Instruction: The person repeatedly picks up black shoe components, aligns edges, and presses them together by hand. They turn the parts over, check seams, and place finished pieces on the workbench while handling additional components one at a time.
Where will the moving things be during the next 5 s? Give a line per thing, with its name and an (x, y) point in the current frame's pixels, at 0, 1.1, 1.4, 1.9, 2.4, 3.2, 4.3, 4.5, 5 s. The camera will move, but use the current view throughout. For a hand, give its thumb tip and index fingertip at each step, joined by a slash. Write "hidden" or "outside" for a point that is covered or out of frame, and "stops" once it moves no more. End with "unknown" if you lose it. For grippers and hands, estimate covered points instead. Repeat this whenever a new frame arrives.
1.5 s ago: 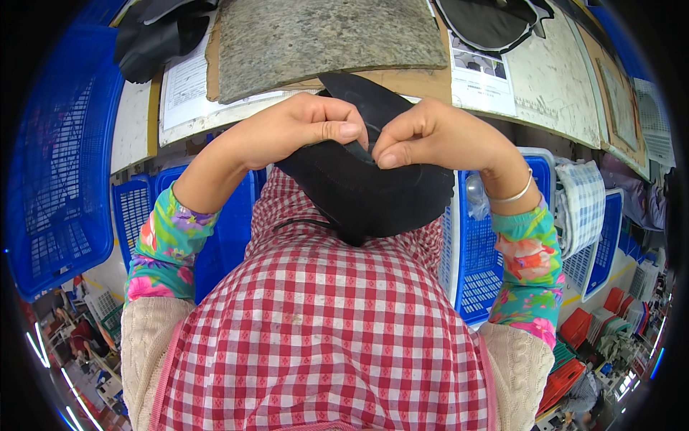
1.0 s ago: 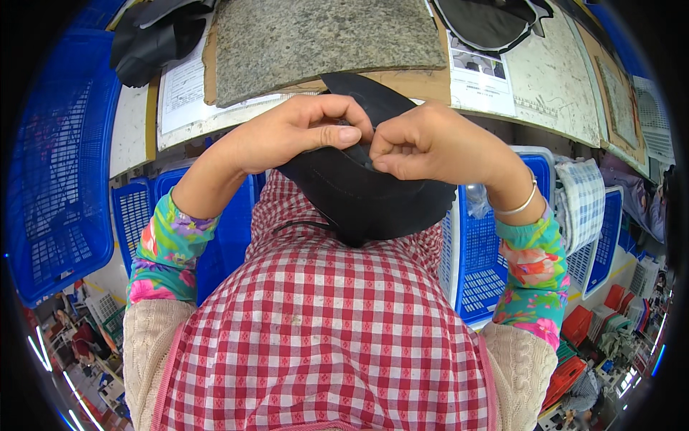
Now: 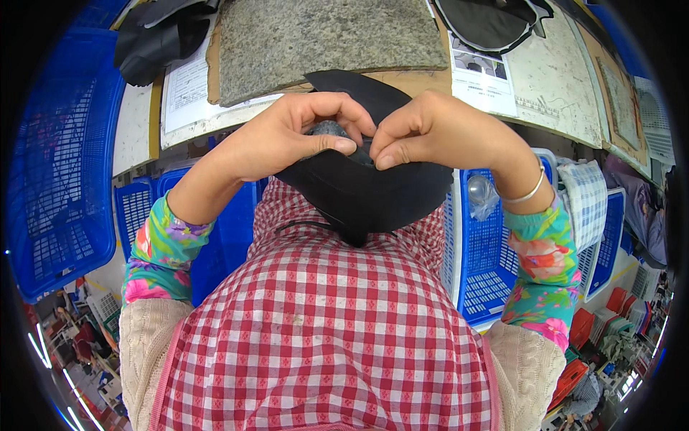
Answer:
black shoe upper with grey lining: (364, 178) (366, 176) (361, 180) (355, 167) (358, 162) (362, 157) (355, 164) (351, 163) (362, 165)
left hand: (354, 154)/(368, 141) (352, 162)/(363, 126) (358, 163)/(358, 160) (362, 155)/(362, 152) (338, 125)/(349, 135) (340, 164)/(333, 138) (327, 127)/(328, 138) (333, 123)/(336, 131) (310, 82)/(317, 90)
right hand: (379, 165)/(374, 156) (394, 166)/(396, 160) (381, 165)/(383, 161) (369, 179)/(370, 161) (374, 171)/(372, 157) (375, 170)/(382, 155) (376, 184)/(382, 163) (371, 177)/(384, 161) (394, 120)/(389, 109)

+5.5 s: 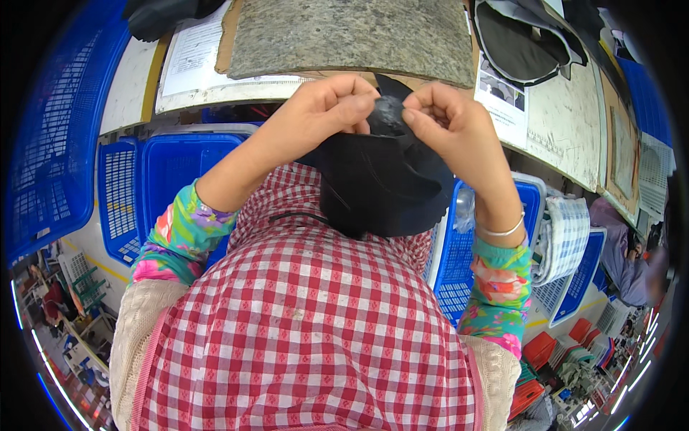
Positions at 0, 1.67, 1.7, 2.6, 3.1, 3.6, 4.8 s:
black shoe upper with grey lining: (379, 164) (379, 171) (379, 170) (382, 166) (382, 173) (383, 172) (412, 194)
left hand: (377, 105)/(382, 102) (362, 161)/(360, 146) (360, 161)/(359, 146) (361, 160)/(355, 149) (382, 159)/(391, 142) (390, 156)/(393, 150) (406, 168)/(398, 150)
right hand: (404, 116)/(406, 115) (382, 185)/(379, 154) (376, 195)/(376, 159) (376, 193)/(386, 167) (381, 192)/(389, 166) (384, 188)/(390, 166) (416, 171)/(417, 163)

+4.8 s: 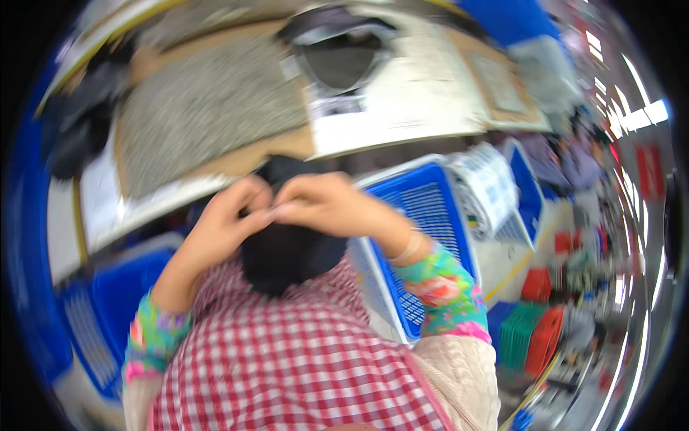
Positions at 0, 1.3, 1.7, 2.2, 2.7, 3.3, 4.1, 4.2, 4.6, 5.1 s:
black shoe upper with grey lining: (289, 235) (337, 227) (334, 226) (326, 236) (295, 227) (283, 221) (279, 223) (280, 223) (271, 219) (192, 242)
left hand: (273, 218)/(263, 207) (318, 209)/(309, 198) (318, 207)/(308, 199) (302, 205)/(290, 208) (267, 198)/(254, 204) (266, 220)/(264, 216) (241, 215)/(241, 206) (241, 212)/(243, 196) (248, 214)/(251, 211) (147, 120)/(141, 156)
right hand: (279, 216)/(283, 209) (316, 201)/(324, 196) (309, 196)/(319, 198) (304, 214)/(313, 195) (288, 231)/(296, 219) (290, 233)/(301, 221) (312, 222)/(299, 208) (316, 213)/(304, 199) (275, 228)/(294, 216) (268, 156)/(256, 117)

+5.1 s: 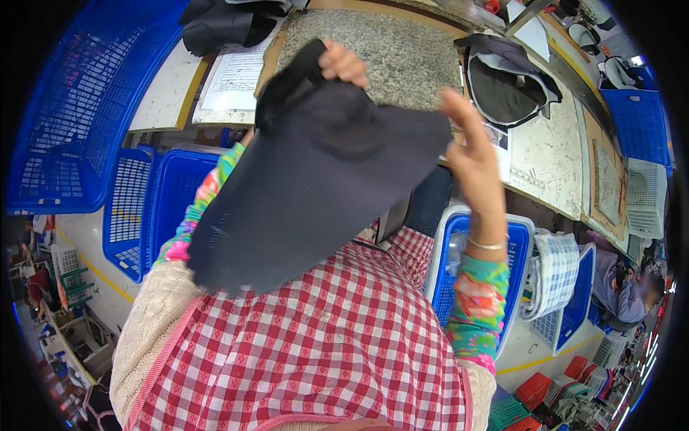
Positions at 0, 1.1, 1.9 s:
black shoe upper with grey lining: (318, 167) (349, 172) (359, 172)
left hand: (334, 42)/(315, 67) (326, 120)/(322, 98) (317, 192)/(321, 184)
right hand: (437, 137)/(443, 101) (406, 193)/(404, 177) (404, 236)/(402, 210)

